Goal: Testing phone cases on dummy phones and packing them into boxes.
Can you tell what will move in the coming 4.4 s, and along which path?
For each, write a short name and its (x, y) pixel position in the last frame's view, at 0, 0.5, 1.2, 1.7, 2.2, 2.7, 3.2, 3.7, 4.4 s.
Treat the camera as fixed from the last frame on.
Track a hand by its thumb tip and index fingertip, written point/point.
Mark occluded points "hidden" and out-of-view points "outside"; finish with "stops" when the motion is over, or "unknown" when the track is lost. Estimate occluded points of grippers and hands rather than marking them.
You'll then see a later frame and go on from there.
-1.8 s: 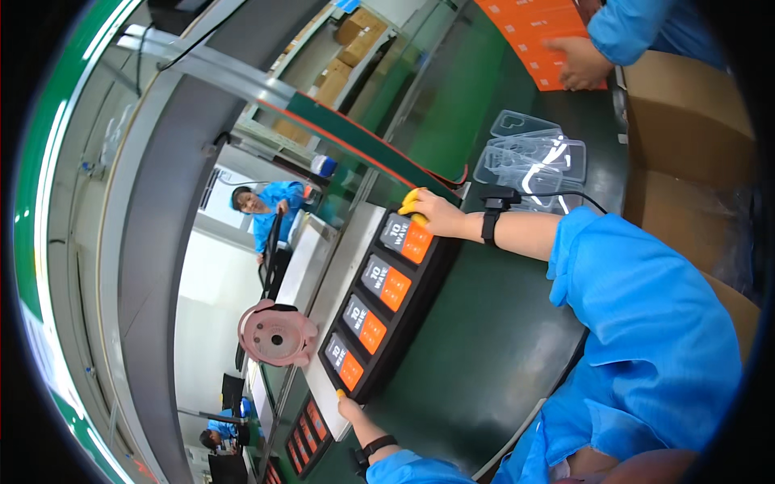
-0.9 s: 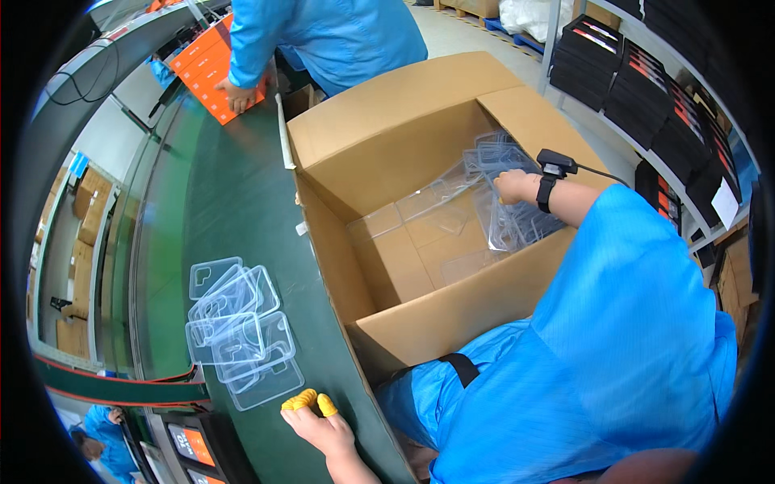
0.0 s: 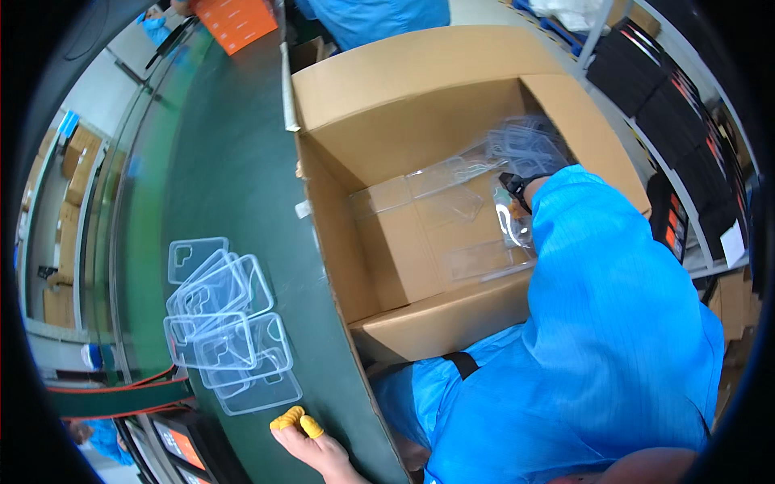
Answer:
bunch of clear phone cases: (515, 220) (523, 203) (483, 200) (184, 311) (191, 334) (214, 346) stops
left hand: (306, 416)/(298, 415) (303, 404)/(298, 403) (306, 393)/(303, 395) (301, 422)/(299, 420) (298, 422)/(298, 422) (308, 436)/(305, 436) outside outside outside
right hand: (507, 207)/(501, 202) (518, 219)/(509, 212) (497, 196)/(478, 174) (189, 248)/(183, 250) (221, 330)/(239, 327) (282, 366)/(281, 325) outside outside unknown

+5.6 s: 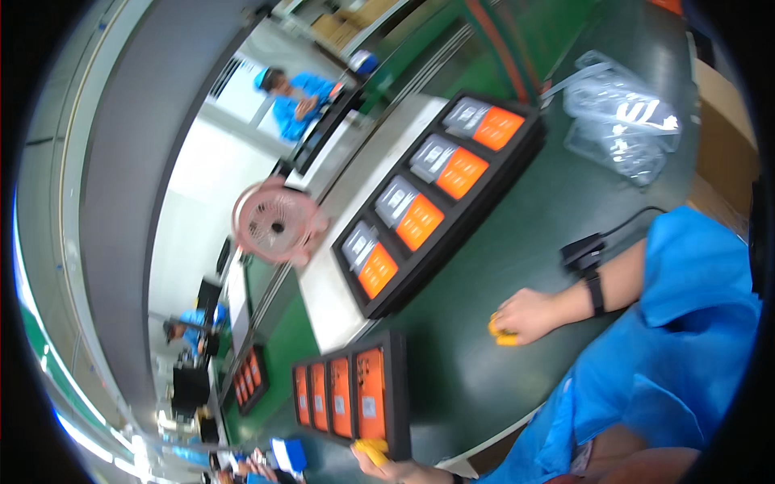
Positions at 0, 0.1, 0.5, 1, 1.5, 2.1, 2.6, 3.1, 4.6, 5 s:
black foam tray of phones: (349, 397) (381, 405) (429, 382) (430, 372) stops
orange dummy phone: (371, 393) (406, 403) (462, 362) hidden hidden (452, 328) (504, 286) (631, 257) (561, 298) (538, 316)
orange dummy phone: (341, 397) (370, 411) (424, 396) hidden hidden (416, 373) stops
orange dummy phone: (320, 397) (341, 414) (382, 407) hidden hidden (380, 403) stops
orange dummy phone: (303, 396) (319, 414) (347, 409) hidden hidden (353, 422) stops
clear phone case: hidden hidden hidden (622, 94) (620, 253) (625, 256) (631, 240) (623, 243) (571, 299) (543, 317)
left hand: (365, 457)/(378, 455) (415, 446)/(424, 454) (487, 391)/(471, 385) (500, 321)/(483, 328) (490, 347)/(464, 363) (459, 345)/(441, 357) (506, 322)/(499, 309) (602, 305)/(571, 263) (553, 323)/(537, 321) (595, 348)/(589, 325)
right hand: (508, 355)/(513, 345) (505, 348)/(508, 339) (589, 216)/(587, 194) (630, 122)/(629, 109) (627, 254)/(624, 241) (621, 260)/(618, 239) (582, 273)/(573, 253) (649, 271)/(649, 260) (596, 318)/(581, 259) (565, 333)/(552, 304)

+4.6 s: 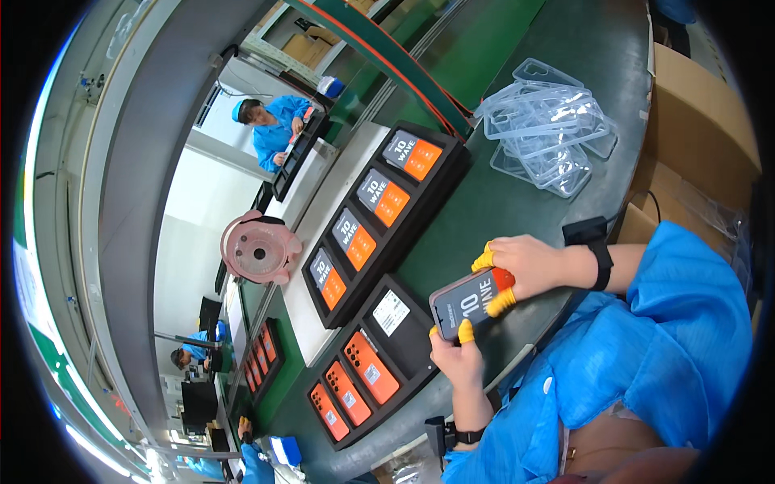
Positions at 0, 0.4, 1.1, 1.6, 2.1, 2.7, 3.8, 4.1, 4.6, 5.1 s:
orange dummy phone: (472, 300) (448, 313) (404, 329) stops
orange dummy phone: (371, 367) (371, 367) (371, 367) (368, 362) (374, 362) (456, 259) (471, 308) (465, 317) (431, 341) (370, 367)
clear phone case: (472, 300) (447, 314) (404, 329) stops
clear phone case: hidden hidden (513, 108) (450, 120) (499, 244) (511, 247) (472, 308) (466, 316) (433, 339) (371, 366)
left hand: (465, 320)/(452, 319) (507, 340)/(502, 321) (413, 359)/(408, 368) (390, 378)/(370, 388) (374, 370)/(368, 380) (481, 302)/(455, 289) (474, 330)/(456, 319) (466, 335)/(453, 329) (482, 346)/(476, 335) (367, 389)/(377, 387)
right hand: (497, 314)/(481, 267) (452, 325)/(449, 304) (515, 134)/(515, 109) (468, 96)/(461, 88) (474, 311)/(472, 308) (458, 253)/(459, 240) (494, 326)/(466, 262) (481, 317)/(471, 285) (441, 360)/(440, 329) (456, 287)/(456, 265)

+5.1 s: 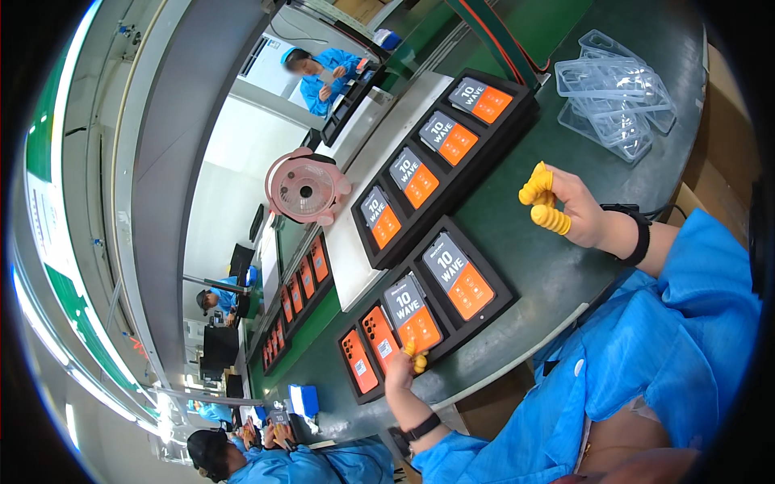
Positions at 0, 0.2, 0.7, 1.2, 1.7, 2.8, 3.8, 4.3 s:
orange dummy phone: (381, 340) (381, 340) (381, 340) (382, 340) (380, 338) (561, 249) (531, 264) (531, 262)
clear phone case: (597, 79) (597, 79) (597, 79) (589, 85) (539, 156) (571, 249) (529, 266) (531, 263)
left hand: (403, 339)/(413, 339) (427, 332)/(401, 343) (565, 258)/(610, 226) (377, 359)/(367, 364) (395, 355)/(383, 364) (561, 304)/(525, 265) (529, 293)/(510, 283) (512, 292)/(500, 284)
right hand: (532, 221)/(531, 201) (529, 221)/(527, 204) (573, 189)/(556, 204) (598, 105)/(598, 92) (579, 172)/(580, 158) (578, 249)/(571, 234) (549, 286)/(536, 222) (546, 259)/(540, 242)

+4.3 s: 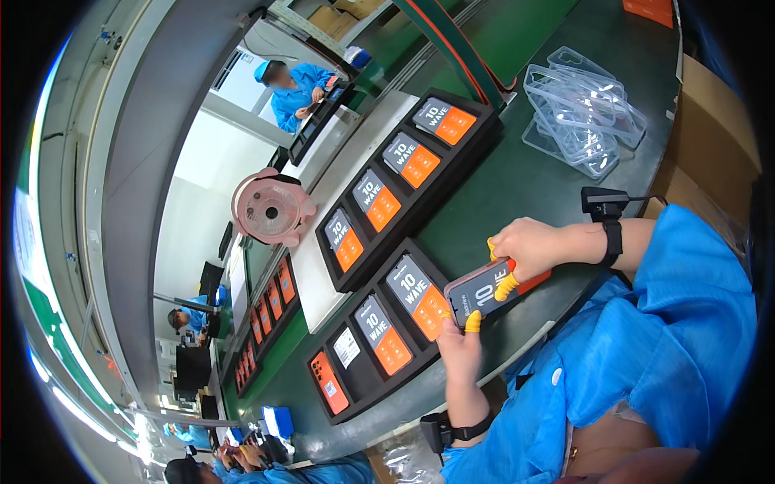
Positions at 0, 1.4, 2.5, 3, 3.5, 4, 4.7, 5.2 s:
orange dummy phone: (494, 286) (348, 360) stops
orange dummy phone: (328, 382) (328, 382) (324, 381) (490, 234) (551, 235) (517, 265) (480, 294) (380, 345)
clear phone case: (494, 286) (349, 359) hidden hidden hidden hidden hidden hidden
clear phone case: hidden (565, 96) (545, 244) (554, 225) (542, 244) (513, 267) (480, 294) (381, 345)
left hand: (476, 314)/(464, 306) (343, 384)/(354, 391) (320, 382)/(316, 385) (488, 278)/(473, 266) (532, 294)/(496, 256) (517, 305)/(470, 278) (508, 332)/(481, 297) (418, 373)/(419, 359)
right hand: (511, 279)/(503, 262) (565, 130)/(571, 111) (524, 244)/(527, 230) (489, 235)/(490, 223) (561, 259)/(539, 237) (531, 287)/(507, 230) (496, 299)/(490, 274) (431, 330)/(422, 300)

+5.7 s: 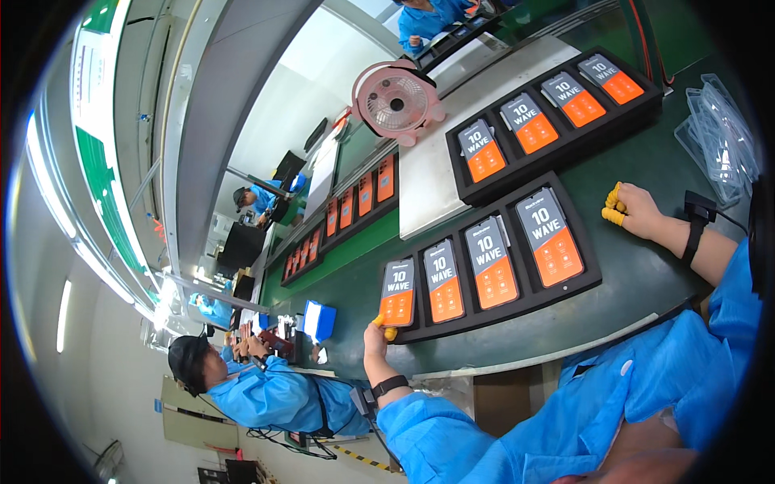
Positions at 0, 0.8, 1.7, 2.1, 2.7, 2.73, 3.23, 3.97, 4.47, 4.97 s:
black foam tray of phones: (484, 266) (501, 249) (545, 117) stops
black foam tray of phones: (360, 200) (360, 200) (360, 200) (360, 200) (362, 201) (362, 200) (368, 231) (468, 288) (490, 277) hidden
orange dummy phone: (550, 237) (593, 199) (610, 69) stops
orange dummy phone: (490, 263) (536, 237) (568, 92) stops
orange dummy phone: (443, 281) (453, 273) (523, 117) stops
orange dummy phone: (397, 293) (401, 294) (478, 143) (478, 143) (478, 143) (478, 143) (478, 143) (478, 143) (478, 143) hidden
orange dummy phone: (385, 179) (385, 179) (385, 179) (385, 179) (381, 178) (380, 178) (378, 211) (526, 270) (550, 243) hidden
clear phone case: hidden hidden hidden hidden hidden hidden hidden hidden (728, 116) (670, 153)
left hand: (377, 315)/(385, 315) (355, 339)/(361, 327) (382, 249)/(382, 246) (381, 222)/(375, 224) (383, 200)/(378, 196) (379, 199)/(374, 195) (348, 266)/(360, 263) (529, 343)/(521, 351) (537, 281)/(524, 284) (495, 260)/(484, 256)
right hand: (607, 214)/(615, 207) (631, 230)/(629, 178) (583, 190)/(579, 182) (553, 243)/(546, 230) (549, 250)/(543, 237) (549, 249)/(543, 236) (534, 249)/(533, 238) (525, 213)/(526, 202) (712, 144)/(718, 129) (681, 198)/(684, 195)

